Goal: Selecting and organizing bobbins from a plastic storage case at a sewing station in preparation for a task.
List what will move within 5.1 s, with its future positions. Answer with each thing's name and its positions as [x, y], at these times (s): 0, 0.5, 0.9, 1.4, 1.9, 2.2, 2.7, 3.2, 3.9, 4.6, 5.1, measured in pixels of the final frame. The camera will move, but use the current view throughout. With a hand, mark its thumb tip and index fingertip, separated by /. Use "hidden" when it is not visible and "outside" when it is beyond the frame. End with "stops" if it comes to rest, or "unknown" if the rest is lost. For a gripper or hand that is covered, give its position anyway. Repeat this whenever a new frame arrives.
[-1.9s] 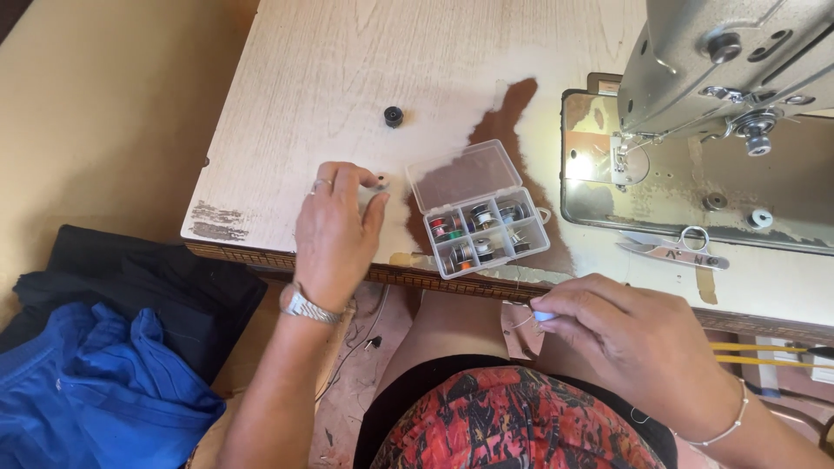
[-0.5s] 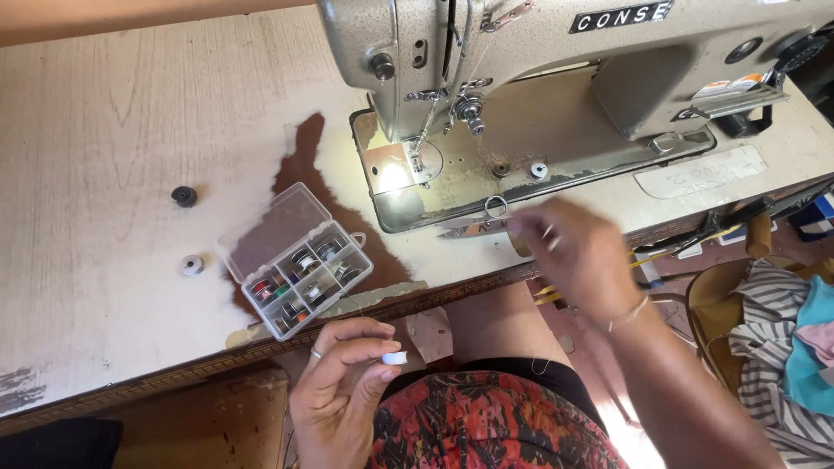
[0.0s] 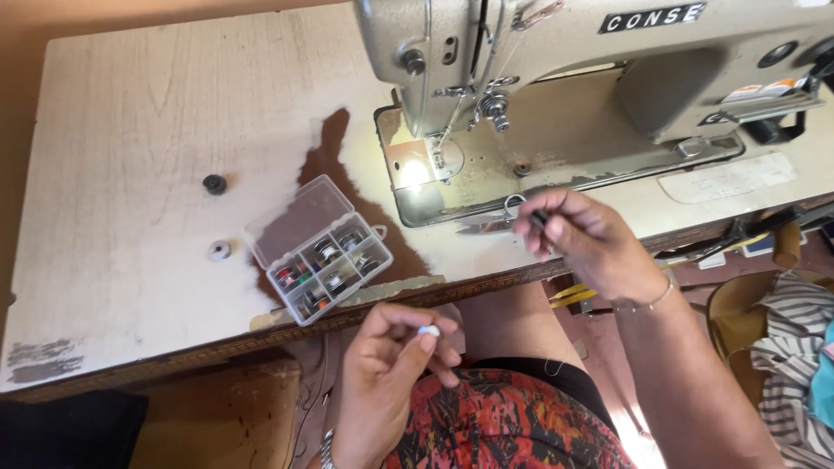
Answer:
metal thread snips: [498, 224] [498, 224] [498, 224] [498, 224] [498, 224] [498, 224] [475, 228] [522, 265] [446, 343] [451, 330] [545, 203]
pale blue thread bobbin: [429, 332] [445, 346] hidden hidden hidden hidden [357, 352] [382, 346] [414, 343] [415, 348] [353, 365]
silver bobbin with black thread: [538, 219] [555, 262] [506, 296] [500, 296] [498, 305] [470, 320] [425, 254] stops
left hand: [431, 337]/[433, 328] [457, 348]/[467, 344] [500, 301]/[503, 269] [498, 295]/[500, 279] [499, 308]/[488, 295] [453, 323]/[449, 312] [373, 359]/[360, 338] [382, 354]/[381, 335] [412, 351]/[407, 335] [418, 356]/[410, 341] [360, 368]/[345, 358]
right hand: [550, 225]/[526, 211] [569, 263]/[533, 261] [517, 297]/[491, 290] [530, 288]/[522, 289] [514, 301]/[494, 275] [478, 319]/[463, 293] [464, 246]/[464, 221] [529, 263]/[527, 256] [445, 357]/[449, 335] [442, 345]/[456, 322] [535, 215]/[542, 198]

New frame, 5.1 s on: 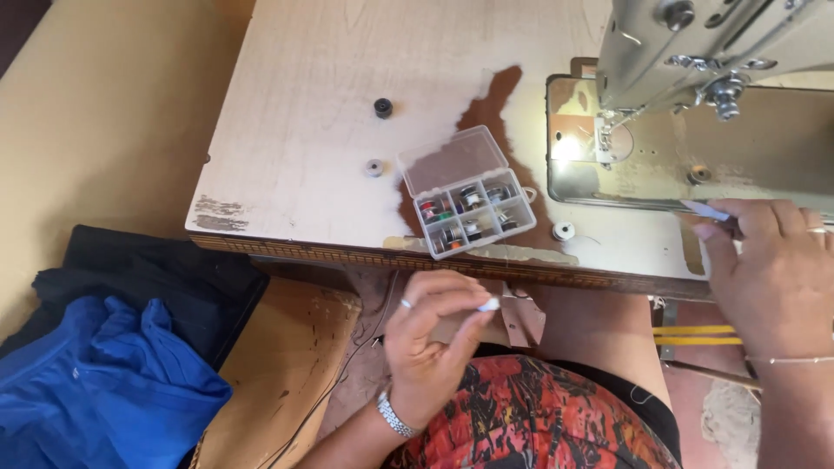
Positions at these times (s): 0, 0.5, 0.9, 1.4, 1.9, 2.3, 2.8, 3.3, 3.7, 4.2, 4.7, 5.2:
pale blue thread bobbin: [489, 305] [491, 226] [471, 221] [471, 217] [513, 191] [534, 212] [492, 200] [500, 199] [479, 211] hidden hidden hidden
silver bobbin with black thread: [563, 231] [563, 231] [563, 231] [563, 231] [563, 231] [563, 231] [563, 231] [563, 231] [563, 231] [563, 231] [563, 231] [528, 220]
left hand: [492, 310]/[484, 295] [489, 238]/[481, 234] [460, 252]/[428, 219] [460, 248]/[434, 219] [454, 221]/[454, 231] [472, 229]/[475, 238] [460, 222]/[466, 232] [492, 250]/[486, 220] [485, 261]/[475, 232] [461, 266]/[457, 221] [480, 270]/[476, 231] [478, 274]/[476, 232]
right hand: [697, 226]/[714, 210] [492, 253]/[490, 223] [487, 216]/[470, 212] [481, 214]/[472, 211] [520, 198]/[518, 189] [542, 220]/[538, 206] [505, 209]/[498, 200] [510, 202]/[506, 193] [495, 209]/[484, 202] [487, 218]/[475, 215] [577, 211]/[573, 199] [528, 231]/[521, 210]

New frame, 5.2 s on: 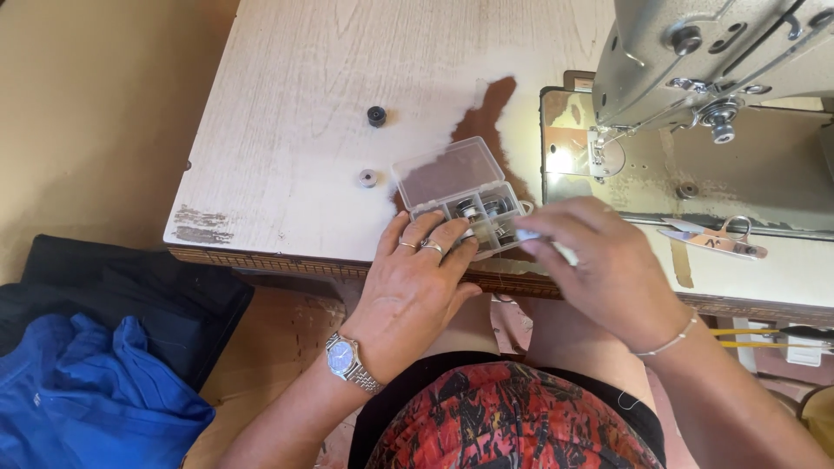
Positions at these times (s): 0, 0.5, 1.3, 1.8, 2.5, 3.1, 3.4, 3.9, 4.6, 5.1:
metal thread snips: [715, 240] [715, 240] [618, 247] [518, 246] [519, 235] [666, 256] [615, 257] [551, 221] [539, 211] [522, 211]
left hand: [475, 288]/[473, 246] [465, 286]/[471, 250] [499, 253]/[498, 249] [490, 253]/[494, 250] [489, 254]/[491, 254] [506, 361]/[476, 361] [468, 221]/[494, 227] [484, 217]/[483, 221] [457, 216]/[489, 231] [481, 208]/[483, 221]
right hand: [527, 246]/[520, 225] [601, 229]/[592, 208] [633, 260]/[613, 240] [508, 248]/[503, 231] [512, 260]/[524, 214] [645, 273]/[655, 237] [598, 270]/[602, 243] [554, 231]/[550, 213] [538, 218]/[541, 208] [516, 219]/[516, 200]

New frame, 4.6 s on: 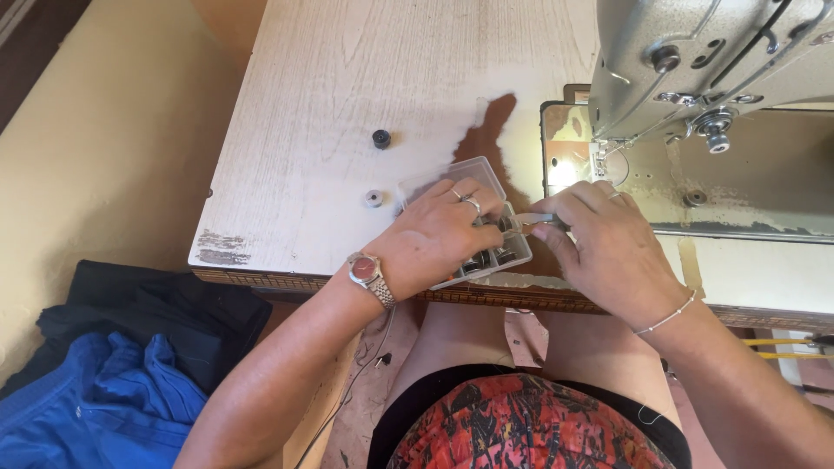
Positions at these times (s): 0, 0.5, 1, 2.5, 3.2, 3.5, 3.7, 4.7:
metal thread snips: [537, 221] [518, 222] [506, 222] [514, 225] [506, 230] [539, 211] [689, 219] [803, 219]
left hand: [461, 229]/[493, 242] [484, 220]/[486, 232] [487, 224]/[482, 230] [484, 228]/[482, 236] [486, 229]/[483, 233] [479, 224]/[485, 230] [506, 378]/[520, 362] [527, 297]/[519, 254]
right hand: [541, 228]/[544, 218] [519, 229]/[519, 211] [498, 223]/[509, 215] [516, 233]/[519, 215] [502, 243]/[508, 224] [535, 229]/[541, 196] [666, 227]/[678, 198] [691, 203]/[689, 184]

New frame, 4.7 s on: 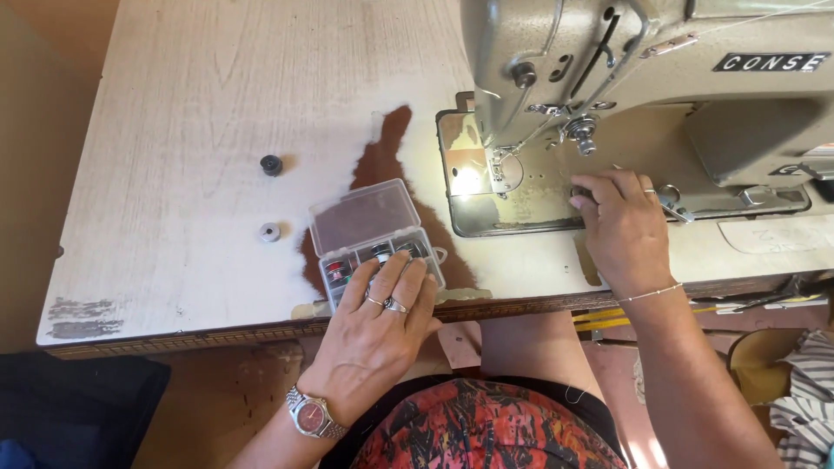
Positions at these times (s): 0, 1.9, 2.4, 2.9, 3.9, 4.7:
metal thread snips: [670, 205] [645, 181] [479, 355] [576, 260] [621, 238] [621, 238]
dark metal bobbin: [579, 194] [412, 377] [429, 387] [417, 391] [441, 349] [390, 265]
left hand: [445, 316]/[429, 276] [420, 375]/[421, 359] [434, 383]/[435, 364] [427, 386]/[426, 373] [453, 389]/[452, 367] [264, 255]/[252, 249]
right hand: [582, 198]/[578, 181] [680, 208]/[659, 176] [481, 360]/[478, 332] [572, 259]/[564, 254] [457, 364]/[446, 330] [416, 268]/[406, 269]

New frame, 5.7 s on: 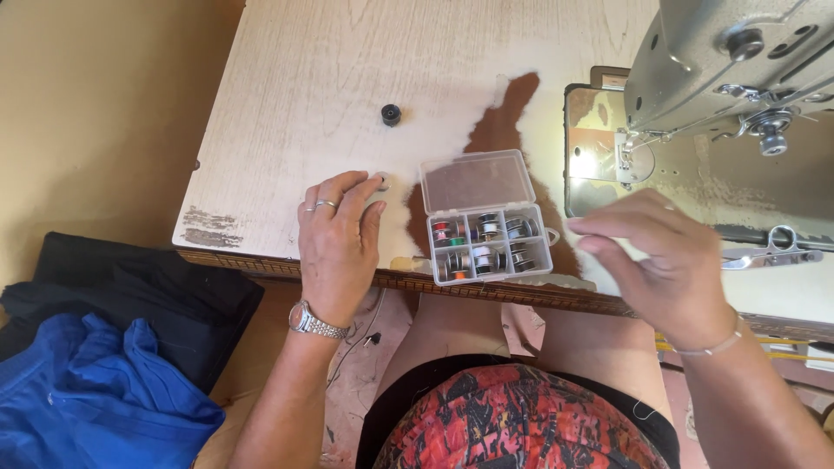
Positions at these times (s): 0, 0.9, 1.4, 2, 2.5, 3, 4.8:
clear plastic bobbin case: [485, 218] [485, 218] [485, 218] [485, 218] [485, 218] [492, 234] hidden
left hand: [378, 200]/[380, 178] [389, 189]/[385, 176] [527, 276]/[553, 268] [381, 172]/[398, 151] [406, 149]/[425, 129] [484, 192]/[516, 161] outside
right hand: [579, 243]/[570, 227] [671, 329]/[667, 311] [692, 291]/[687, 282] [714, 298]/[713, 292] [710, 294]/[707, 290] [700, 289]/[696, 280] [773, 320]/[753, 310]

